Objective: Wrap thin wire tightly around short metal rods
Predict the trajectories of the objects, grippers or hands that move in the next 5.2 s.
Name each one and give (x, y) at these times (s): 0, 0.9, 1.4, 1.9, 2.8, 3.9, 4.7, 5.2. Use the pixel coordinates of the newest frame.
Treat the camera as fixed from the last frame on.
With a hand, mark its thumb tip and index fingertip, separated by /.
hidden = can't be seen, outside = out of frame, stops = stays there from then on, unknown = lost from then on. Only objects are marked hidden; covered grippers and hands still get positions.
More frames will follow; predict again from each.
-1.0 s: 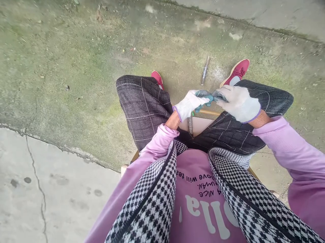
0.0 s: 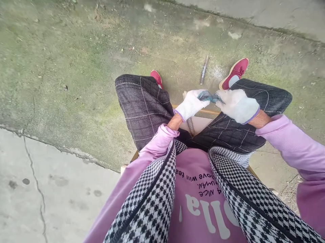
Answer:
thick wire-wrapped rod: (189, 122) (186, 112) (186, 115) (186, 115) (188, 116) (186, 120) (189, 73) (191, 23)
left hand: (207, 102)/(207, 102) (205, 101)/(208, 101) (202, 102)/(207, 99) (204, 105)/(208, 105) (205, 109)/(209, 108) (198, 100)/(204, 97) (203, 64)/(207, 48) (206, 15)/(201, 15)

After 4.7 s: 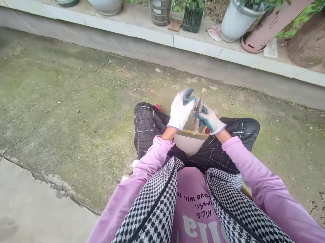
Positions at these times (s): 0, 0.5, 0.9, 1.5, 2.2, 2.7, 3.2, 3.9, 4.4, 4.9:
thick wire-wrapped rod: (184, 107) (185, 81) (184, 80) (195, 89) (196, 94) (184, 94) (185, 82) (181, 73) (193, 95) (182, 93)
thin wire: hidden hidden (196, 78) hidden hidden hidden (189, 90) (186, 86) hidden hidden
left hand: (193, 101)/(195, 93) (193, 79)/(191, 78) (190, 74)/(192, 77) (197, 95)/(195, 95) (193, 101)/(191, 101) (177, 96)/(178, 96) (180, 87)/(180, 88) (180, 81)/(181, 81) (188, 98)/(188, 100) (176, 92)/(177, 95)

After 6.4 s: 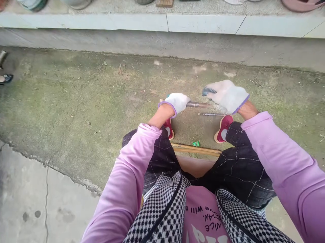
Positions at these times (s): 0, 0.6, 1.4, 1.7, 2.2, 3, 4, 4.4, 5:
thick wire-wrapped rod: (192, 105) (185, 88) (190, 101) (202, 89) (194, 104) (197, 105) (187, 73) (195, 99) (190, 98)
thin wire-wrapped rod: (211, 115) (212, 113) (213, 111) (207, 116) (205, 121) (202, 122) (199, 123) (200, 127) (193, 122)
left hand: (182, 104)/(184, 105) (180, 93)/(182, 93) (181, 101)/(183, 103) (197, 99)/(200, 98) (184, 104)/(186, 105) (191, 106)/(193, 108) (185, 85)/(187, 84) (189, 102)/(190, 102) (181, 98)/(184, 99)
right hand: (204, 94)/(202, 98) (194, 106)/(191, 109) (201, 98)/(198, 100) (216, 91)/(210, 94) (203, 95)/(200, 99) (214, 88)/(208, 91) (195, 105)/(193, 109) (211, 89)/(208, 93) (197, 99)/(196, 103)

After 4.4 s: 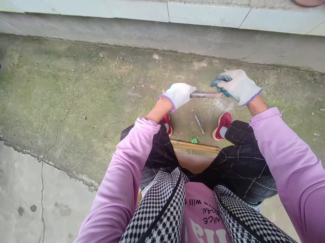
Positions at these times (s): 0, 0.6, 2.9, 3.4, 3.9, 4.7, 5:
thick wire-wrapped rod: (196, 95) (190, 93) (196, 97) (195, 67) (194, 89) (209, 57) (218, 77)
thin wire-wrapped rod: (200, 124) (193, 118) (181, 116) (192, 111) (192, 109) stops
left hand: (190, 98)/(190, 98) (181, 93)/(184, 95) (189, 99)/(190, 100) (195, 86)/(199, 82) (184, 89)/(189, 91) (210, 95)/(215, 94) (201, 93)/(200, 93)
right hand: (213, 85)/(209, 89) (198, 94)/(197, 99) (209, 88)/(207, 92) (198, 92)/(199, 96) (203, 95)/(201, 87) (216, 82)/(215, 76) (226, 88)/(228, 85)

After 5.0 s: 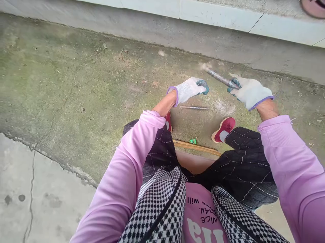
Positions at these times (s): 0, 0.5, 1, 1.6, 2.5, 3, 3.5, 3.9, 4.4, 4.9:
thick wire-wrapped rod: (223, 80) (226, 79) (215, 111) (220, 93) (211, 115) (220, 86) (224, 60) (219, 101) (224, 62) (217, 82)
thin wire-wrapped rod: (194, 108) (192, 105) (192, 102) (193, 104) (194, 107) (195, 108) (194, 113) (194, 114) (193, 116) (189, 119)
left hand: (205, 94)/(205, 94) (206, 86)/(201, 91) (200, 83)/(196, 89) (203, 94)/(202, 97) (195, 94)/(196, 96) (198, 97)/(200, 102) (203, 94)/(206, 97) (196, 95)/(197, 99) (209, 98)/(208, 100) (206, 88)/(201, 90)
right hand: (230, 92)/(233, 88) (234, 100)/(232, 92) (230, 116)/(229, 114) (231, 101)/(229, 101) (220, 122)/(221, 119) (226, 94)/(225, 94) (225, 93)/(222, 83) (226, 107)/(226, 107) (223, 85)/(224, 79) (222, 103)/(221, 96)

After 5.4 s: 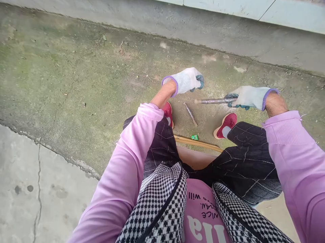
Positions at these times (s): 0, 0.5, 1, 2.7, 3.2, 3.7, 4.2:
thick wire-wrapped rod: (225, 71) (226, 68) (228, 62) (227, 71) (232, 46) (228, 60) (226, 69)
thin wire-wrapped rod: (190, 114) (188, 115) (186, 116) hidden (180, 105) (182, 107) (184, 109)
left hand: (203, 88)/(202, 90) (207, 92)/(208, 96) (214, 87)/(214, 91) unknown

